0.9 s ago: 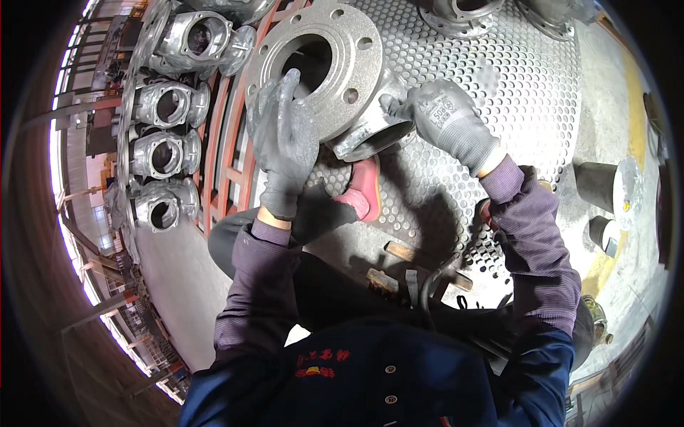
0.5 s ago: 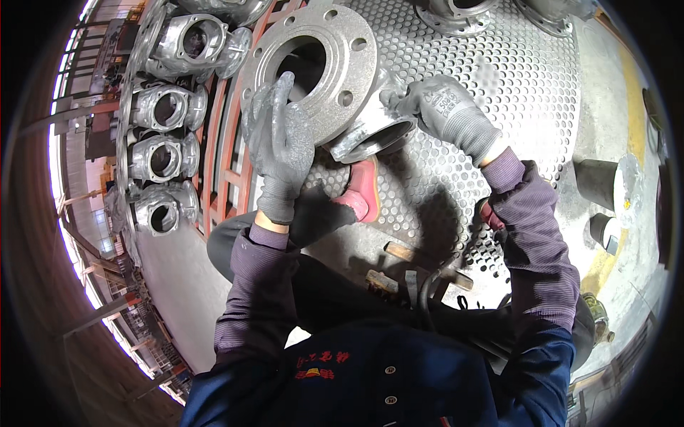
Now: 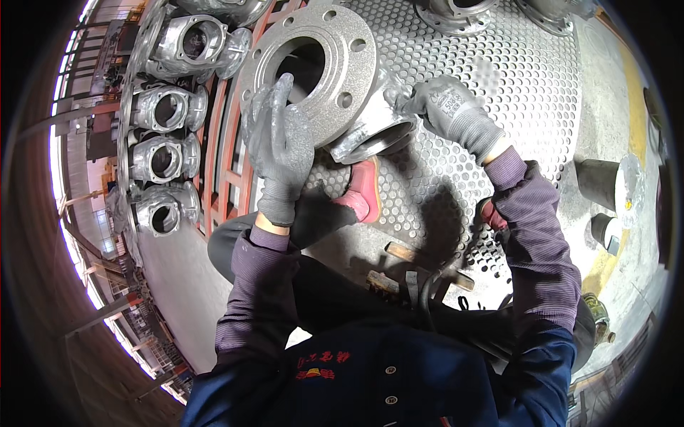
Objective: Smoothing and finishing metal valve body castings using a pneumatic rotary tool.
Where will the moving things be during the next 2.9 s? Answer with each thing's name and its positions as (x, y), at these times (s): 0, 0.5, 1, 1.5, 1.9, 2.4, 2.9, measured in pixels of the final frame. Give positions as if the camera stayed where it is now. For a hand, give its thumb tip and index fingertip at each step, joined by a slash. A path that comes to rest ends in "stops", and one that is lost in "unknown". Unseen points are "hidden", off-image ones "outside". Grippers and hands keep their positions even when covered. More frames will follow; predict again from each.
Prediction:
flanged metal valve body casting: (331, 88) (329, 88) (332, 88) (331, 87) (331, 90) (334, 85) (233, 143)
thin metal scraper blade: hidden hidden hidden hidden (445, 128) (501, 156) (484, 156)
left hand: (294, 114)/(286, 80) (294, 112)/(286, 80) (299, 107)/(289, 78) (299, 109)/(289, 78) (291, 109)/(280, 79) (431, 160)/(439, 116) (240, 168)/(236, 157)
right hand: (407, 109)/(414, 106) (416, 127)/(400, 110) (388, 147)/(381, 129) (384, 139)/(387, 139) (462, 161)/(454, 129) (509, 199)/(511, 162) (490, 191)/(491, 162)

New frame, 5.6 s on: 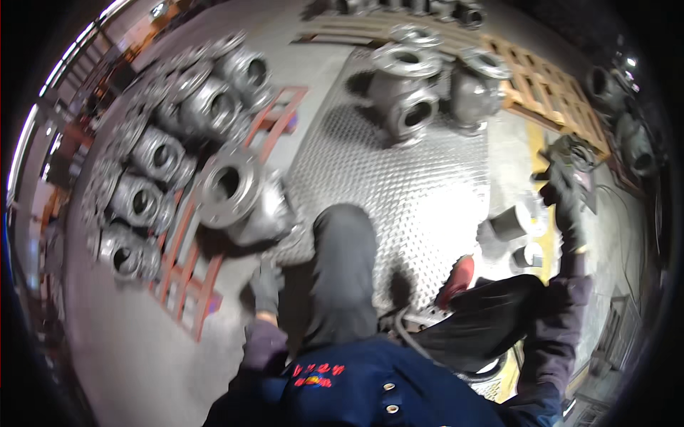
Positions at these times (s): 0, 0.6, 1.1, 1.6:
flanged metal valve body casting: (405, 94) (405, 94) (383, 77) (411, 116)
left hand: (267, 256)/(268, 257) (446, 142)/(435, 132) (416, 106)/(414, 99) (389, 137)/(393, 135)
right hand: (547, 163)/(537, 153) (504, 261)/(496, 256) (500, 270)/(492, 270) (521, 283)/(511, 282)

